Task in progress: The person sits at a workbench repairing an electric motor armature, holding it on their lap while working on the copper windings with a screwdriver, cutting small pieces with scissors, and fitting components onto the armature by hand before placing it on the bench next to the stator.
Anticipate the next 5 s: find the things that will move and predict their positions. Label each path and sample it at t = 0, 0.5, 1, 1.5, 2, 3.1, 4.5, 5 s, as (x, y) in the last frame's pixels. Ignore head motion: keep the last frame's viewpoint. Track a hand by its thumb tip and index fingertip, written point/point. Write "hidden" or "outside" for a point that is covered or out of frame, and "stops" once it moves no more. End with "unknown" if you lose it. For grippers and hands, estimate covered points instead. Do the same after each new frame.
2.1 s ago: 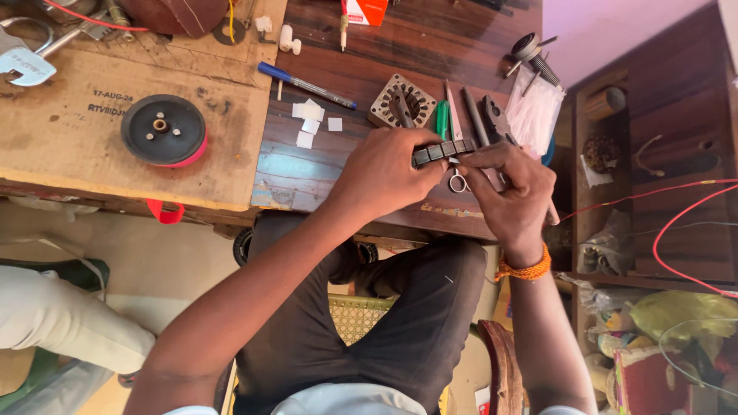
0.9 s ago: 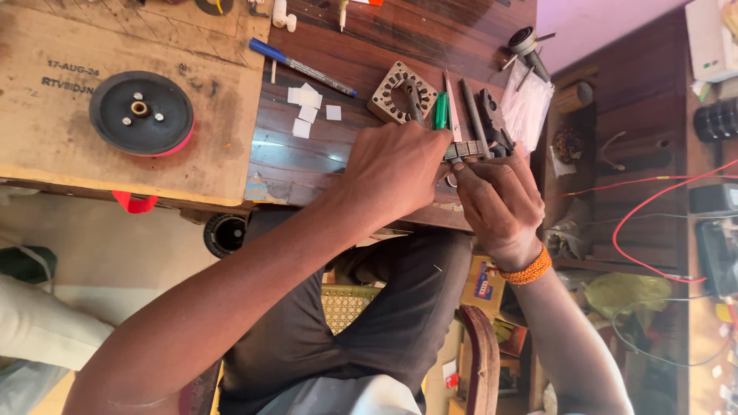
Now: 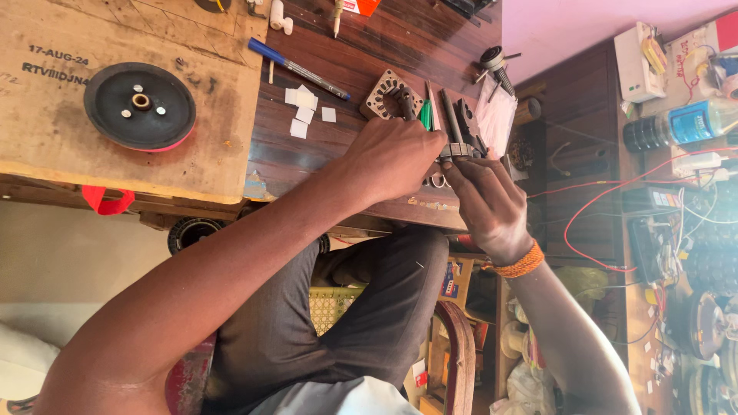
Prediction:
round motor armature with copper windings: (450, 151) (446, 149) (442, 151) (431, 162) (428, 175) (419, 208) (417, 166) (416, 159)
left hand: (422, 162)/(421, 152) (426, 163)/(420, 150) (427, 175)/(423, 143) (431, 182)/(440, 140) (429, 189)/(418, 161) (417, 223)/(418, 189) (421, 181)/(435, 145) (422, 176)/(430, 138)
right hand: (462, 180)/(448, 160) (458, 177)/(448, 156) (446, 169)/(443, 160) (457, 178)/(461, 147) (424, 191)/(439, 158) (425, 217)/(435, 189) (427, 201)/(438, 170) (436, 192)/(447, 166)

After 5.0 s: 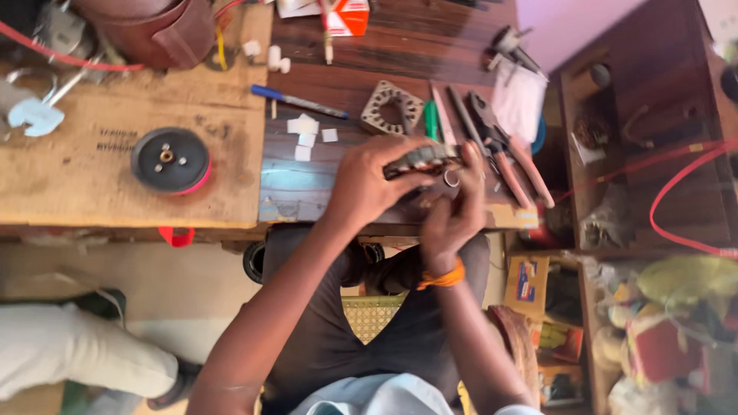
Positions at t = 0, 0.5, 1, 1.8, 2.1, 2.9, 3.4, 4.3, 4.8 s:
round motor armature with copper windings: (422, 161) (416, 162) (429, 157) (425, 155) (426, 156) (432, 145) (435, 156) (427, 158) (423, 166)
green-handled screwdriver: (431, 122) (431, 122) (455, 96) hidden hidden hidden (516, 237) (411, 284) (412, 283)
left hand: (429, 177)/(429, 138) (407, 181)/(412, 140) (425, 176)/(429, 137) (427, 173)/(423, 136) (428, 173)/(424, 138) (439, 160)/(429, 127) (440, 170)/(449, 131) (423, 172)/(424, 127) (422, 171)/(413, 154)
right hand: (453, 191)/(457, 163) (467, 129)/(453, 115) (455, 140)/(435, 121) (483, 175)/(457, 155) (480, 177)/(456, 157) (495, 171)/(461, 148) (528, 223)/(513, 236) (408, 284)/(406, 278) (409, 286)/(407, 279)

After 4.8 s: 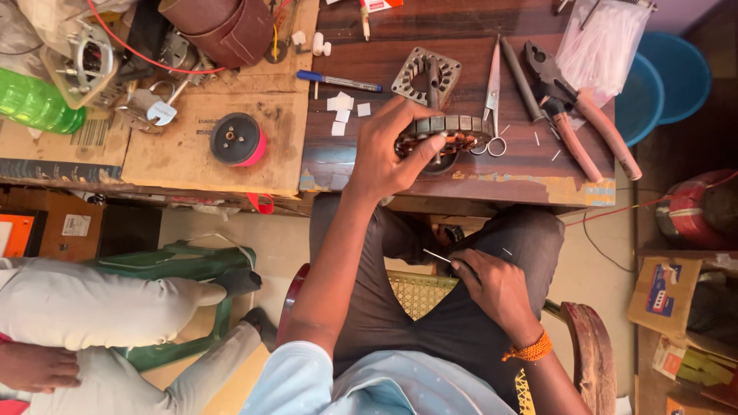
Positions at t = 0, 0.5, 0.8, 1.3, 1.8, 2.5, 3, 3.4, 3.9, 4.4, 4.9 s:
round motor armature with copper windings: (444, 133) (455, 141) (432, 110) (451, 129) (460, 129) (485, 127) (479, 120) (466, 120) (448, 135) (460, 135) (472, 134)
green-handled screwdriver: (452, 262) (457, 259) (458, 257) (455, 265) (467, 299) (480, 279) (459, 271) (451, 279) (449, 278) (450, 275) (533, 267)
left hand: (440, 138)/(434, 121) (455, 156)/(474, 123) (436, 125)/(431, 64) (452, 146)/(416, 76) (464, 153)/(463, 101) (482, 146)/(483, 107) (483, 135)/(481, 89) (481, 129)/(474, 71) (487, 145)/(478, 70) unknown
right hand: (456, 265)/(456, 258) (460, 262)/(461, 254) (460, 259)/(463, 252) (456, 269)/(457, 260) (463, 306)/(469, 288) (445, 278)/(450, 265) (440, 268)/(439, 260) (434, 270)/(429, 271) (432, 275)/(424, 270) (428, 277)/(425, 272) (531, 274)/(523, 262)

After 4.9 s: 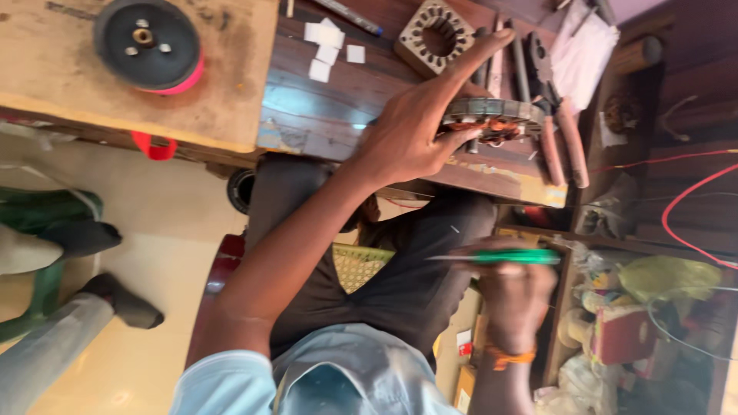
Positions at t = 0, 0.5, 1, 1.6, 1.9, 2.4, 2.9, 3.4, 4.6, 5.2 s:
round motor armature with copper windings: (490, 119) (490, 120) (493, 122) (495, 115) (493, 110) (495, 110) (490, 112) (488, 103) (488, 121) (498, 117)
green-handled screwdriver: (502, 256) (614, 184) (593, 123) (556, 145) (542, 157) (533, 155) (553, 119) (569, 143) (570, 141) (543, 157)
left hand: (478, 132)/(488, 51) (471, 137)/(487, 47) (473, 140)/(500, 42) (477, 131)/(491, 92) (474, 126)/(485, 92) (478, 128)/(484, 91) (488, 129)/(496, 90) (483, 120)/(487, 80) (482, 136)/(502, 94) (476, 131)/(497, 90)
right hand: (505, 264)/(488, 249) (595, 183)/(609, 164) (558, 113)/(584, 109) (520, 123)/(559, 123) (508, 129)/(546, 133) (507, 131)/(539, 132) (513, 112)/(542, 104) (540, 128)/(570, 117) (543, 135)/(582, 117) (511, 131)/(552, 129)

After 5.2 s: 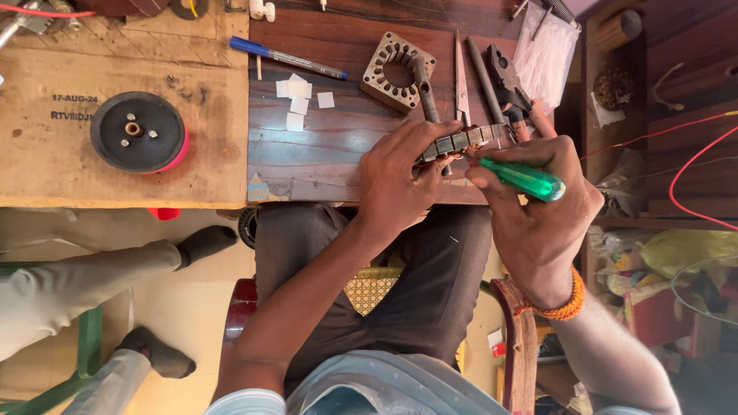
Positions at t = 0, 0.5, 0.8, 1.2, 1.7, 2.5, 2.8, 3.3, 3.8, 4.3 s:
round motor armature with copper windings: (461, 144) (454, 150) (440, 149) (436, 149) (427, 149) (433, 148) (443, 153) (450, 150) (457, 154) (463, 155)
green-handled screwdriver: (510, 174) (628, 118) (477, 126) (456, 105) (456, 105) (511, 162) (487, 167) (489, 166) (502, 183) (490, 180)
left hand: (445, 159)/(454, 122) (444, 164)/(453, 133) (434, 161)/(441, 132) (431, 159)/(436, 128) (419, 156)/(425, 130) (432, 159)/(435, 130) (438, 165)/(448, 133) (446, 164)/(453, 131) (448, 165)/(459, 136) (445, 167)/(458, 140)
right hand: (469, 163)/(506, 154) (546, 131)/(562, 126) (476, 138)/(486, 130) (472, 118)/(490, 110) (497, 128)/(493, 118) (531, 161)/(531, 141) (507, 187)/(516, 172) (529, 185)/(508, 167) (501, 205)/(495, 167) (494, 206)/(492, 170)

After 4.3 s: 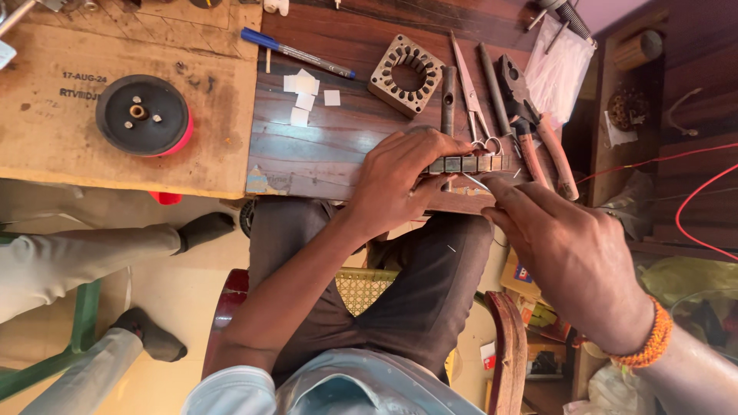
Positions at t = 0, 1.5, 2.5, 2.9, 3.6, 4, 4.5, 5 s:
round motor armature with copper windings: (464, 165) (460, 168) (459, 178) (451, 157) (449, 165) (445, 165) (446, 155) (452, 153)
green-handled screwdriver: (490, 191) (498, 196) (495, 191) (495, 178) (480, 190) (482, 177) (515, 152) (484, 171)
left hand: (445, 175)/(460, 148) (450, 180)/(462, 152) (443, 184)/(460, 164) (450, 176)/(456, 144) (445, 175)/(454, 149) (443, 176)/(452, 148) (440, 166)/(446, 139) (445, 167)/(451, 134)
right hand: (491, 219)/(491, 182) (502, 218)/(498, 189) (523, 209)/(524, 204) (509, 192)/(515, 184) (475, 216)/(499, 211) (510, 184)/(509, 180) (525, 174)/(542, 156) (501, 197)/(501, 175)

